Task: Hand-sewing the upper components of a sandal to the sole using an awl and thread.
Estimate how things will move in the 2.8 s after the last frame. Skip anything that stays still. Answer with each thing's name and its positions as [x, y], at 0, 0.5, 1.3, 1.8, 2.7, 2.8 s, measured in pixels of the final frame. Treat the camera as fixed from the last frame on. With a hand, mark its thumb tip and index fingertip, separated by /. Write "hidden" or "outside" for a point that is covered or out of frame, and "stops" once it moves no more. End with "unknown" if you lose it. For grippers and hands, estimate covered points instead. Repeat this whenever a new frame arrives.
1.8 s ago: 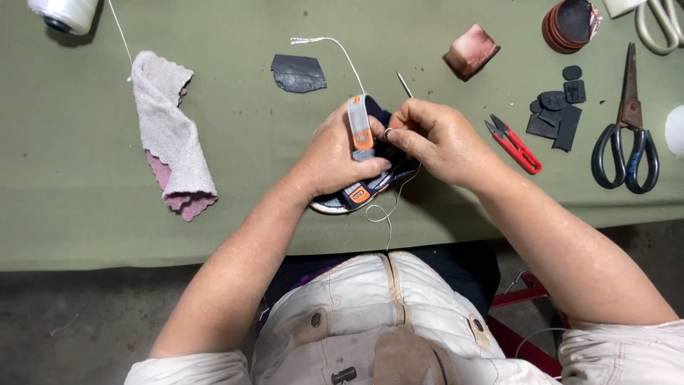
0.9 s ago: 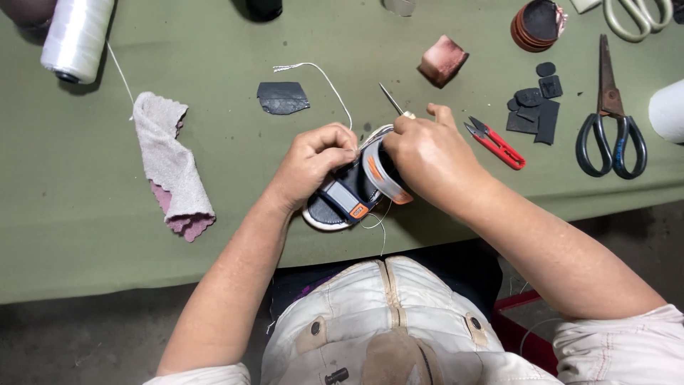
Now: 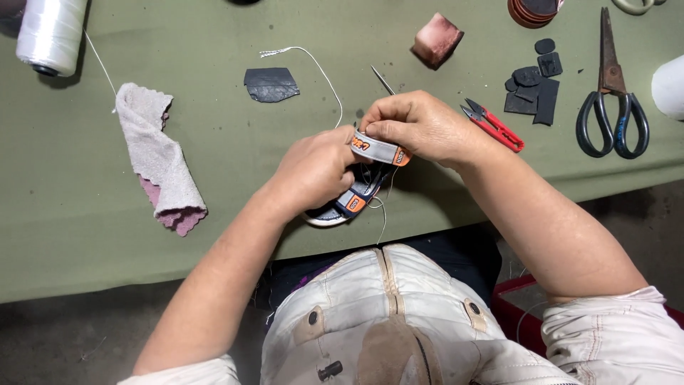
navy and grey child's sandal: [358, 180] [346, 181] [345, 180] [344, 182] [356, 184] [356, 184]
length of white thread: [339, 109] [359, 141] [338, 102] [349, 153] [359, 147] [360, 147]
left hand: [353, 174]/[358, 171] [360, 157]/[359, 148] [346, 143]/[350, 149] [347, 149]/[346, 157] [369, 158]/[362, 144] [366, 156]/[361, 144]
right hand: [362, 129]/[362, 136] [367, 146]/[370, 144] [353, 144]/[352, 141] [353, 158]/[356, 160] [361, 143]/[367, 156] [361, 143]/[366, 156]

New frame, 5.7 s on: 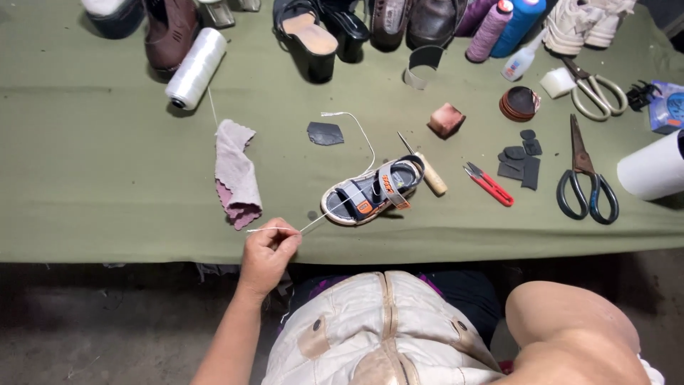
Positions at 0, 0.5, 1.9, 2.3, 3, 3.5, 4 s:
navy and grey child's sandal: [372, 190] [372, 190] [430, 213] [431, 214] [428, 212] [436, 213] [401, 217]
length of white thread: [318, 218] [357, 255] [396, 213] [412, 210] [401, 216] [375, 216] [333, 209]
left hand: [299, 237]/[299, 238] [388, 257]/[389, 259] [400, 181]/[385, 182] [400, 205]/[393, 214] [380, 184]/[375, 203] [307, 180]/[306, 203] [400, 244]/[375, 213]
right hand: outside/[464, 351] [392, 225]/[374, 221] [443, 236]/[461, 230] [445, 230]/[460, 201] [449, 229]/[469, 249] [457, 225]/[475, 251] [415, 235]/[423, 254]

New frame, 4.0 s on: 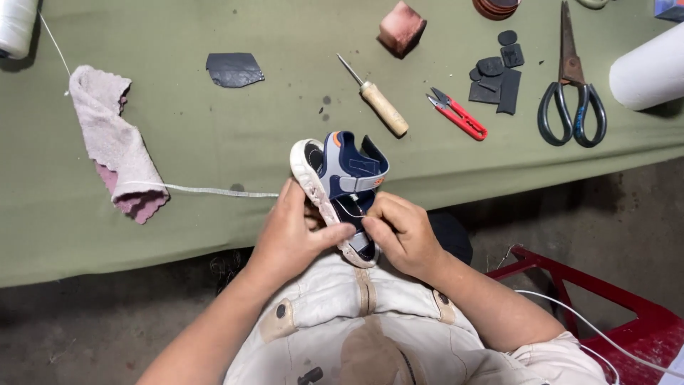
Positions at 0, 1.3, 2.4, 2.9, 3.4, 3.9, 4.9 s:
navy and grey child's sandal: [342, 195] [328, 180] [312, 186] [318, 188] [341, 151] [352, 148] [352, 163]
length of white thread: [251, 194] [220, 165] [290, 199] [219, 181] [341, 118] [334, 120] [341, 125]
left hand: [348, 224]/[315, 183] [321, 166]/[310, 170] [305, 166]/[289, 160] [316, 194]/[300, 179] [318, 149]/[314, 150] [333, 140]/[319, 147] [328, 141]/[319, 148]
right hand: [364, 212]/[377, 232] [402, 151]/[382, 184] [324, 261]/[320, 211] [332, 151]/[328, 136] [376, 95]/[375, 85] [391, 114]/[381, 94] [549, 147]/[554, 115]

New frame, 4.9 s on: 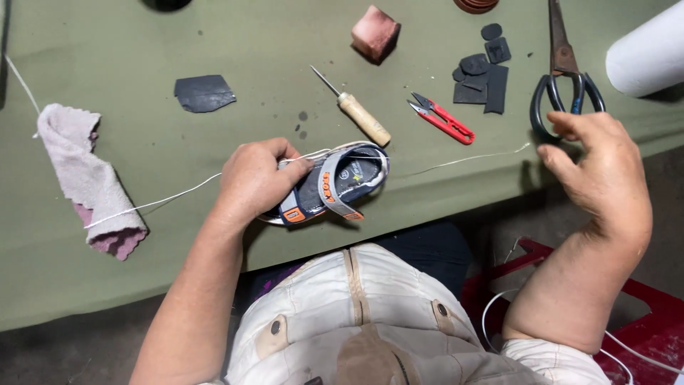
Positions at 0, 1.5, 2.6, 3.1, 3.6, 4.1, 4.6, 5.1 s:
wooden-handled awl: [354, 109] [360, 189] [368, 191] [347, 171] [361, 195] [374, 172] [369, 177] [359, 178]
length of white thread: [305, 157] [197, 179] stops
left hand: [306, 162]/[298, 168] [293, 171]/[285, 188] [291, 171]/[301, 183] [288, 175]/[300, 184] [300, 171]/[306, 184] stops
right hand: [542, 150]/[545, 115] [378, 217]/[362, 189] [412, 215]/[382, 192] [394, 194]/[359, 172] [405, 218]/[376, 191] [405, 202]/[383, 177] [409, 199]/[397, 191] [378, 198]/[382, 188]

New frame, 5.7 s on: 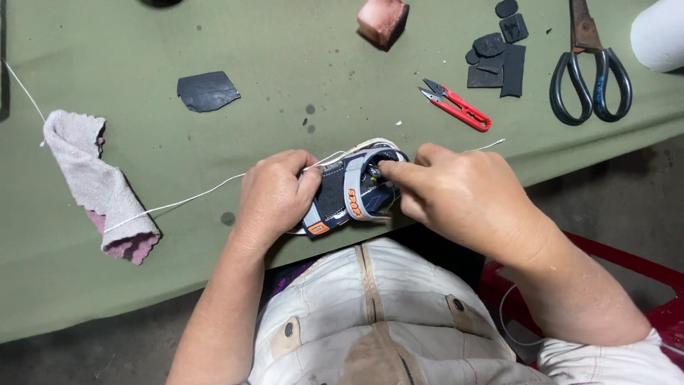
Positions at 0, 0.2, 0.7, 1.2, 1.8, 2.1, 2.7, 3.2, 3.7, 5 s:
navy and grey child's sandal: [344, 190] [345, 189] [356, 192] [356, 194] [353, 193] [353, 195] [350, 195] [352, 196] [334, 199] [332, 203]
wooden-handled awl: [376, 169] [382, 172] [389, 183] [388, 187] [390, 190] [384, 191] [380, 186] [396, 193] [396, 199] [392, 207]
length of white thread: [219, 185] [219, 185] [219, 185] [219, 185] [219, 185] [219, 185] [219, 185] [219, 185] [292, 164] [299, 179]
left hand: [311, 169]/[313, 177] [310, 170]/[312, 176] [339, 177]/[316, 179] [345, 184]/[321, 177] [342, 187]/[322, 180] [340, 187]/[322, 178] [340, 186]/[323, 179] [345, 191]/[321, 179] [307, 169]/[308, 143] [310, 174]/[310, 180]
right hand: [407, 189]/[385, 167] [415, 188]/[392, 169] [413, 196]/[392, 176] [401, 203]/[388, 186] [387, 199]/[399, 189] [381, 200]/[393, 195] [373, 195]/[392, 183] [383, 208]/[400, 183] [385, 207]/[397, 195] [380, 217]/[395, 207]

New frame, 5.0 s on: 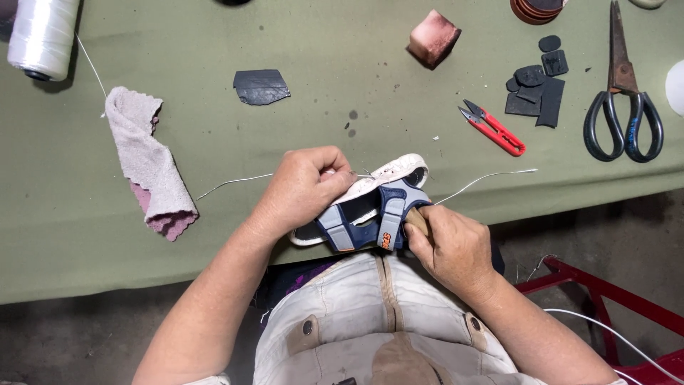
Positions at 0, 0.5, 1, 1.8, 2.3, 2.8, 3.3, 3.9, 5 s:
navy and grey child's sandal: [363, 207] [360, 206] [357, 208] [362, 239] [375, 163] [374, 149] [361, 152] [358, 154] [358, 157]
wooden-handled awl: [416, 219] [416, 219] [413, 222] [404, 212] [397, 203] [410, 194] [385, 194] stops
length of white thread: [361, 175] [364, 169] [360, 175] [292, 178] [352, 119] [347, 105] [342, 119] [334, 88] [370, 118]
left hand: [348, 177]/[347, 183] [356, 161]/[357, 166] [357, 167]/[357, 172] [345, 217]/[341, 218] [345, 153]/[336, 138] [301, 122]/[301, 127] [312, 108]/[320, 121] [323, 109]/[316, 88] [351, 116]/[340, 119]
right hand: [406, 227]/[421, 219] [405, 226]/[421, 219] [403, 228]/[419, 219] [395, 255]/[376, 232] [394, 159]/[383, 136] [410, 132]/[395, 114] [377, 144]/[367, 98] [349, 87]/[345, 80] [381, 117]/[382, 113]

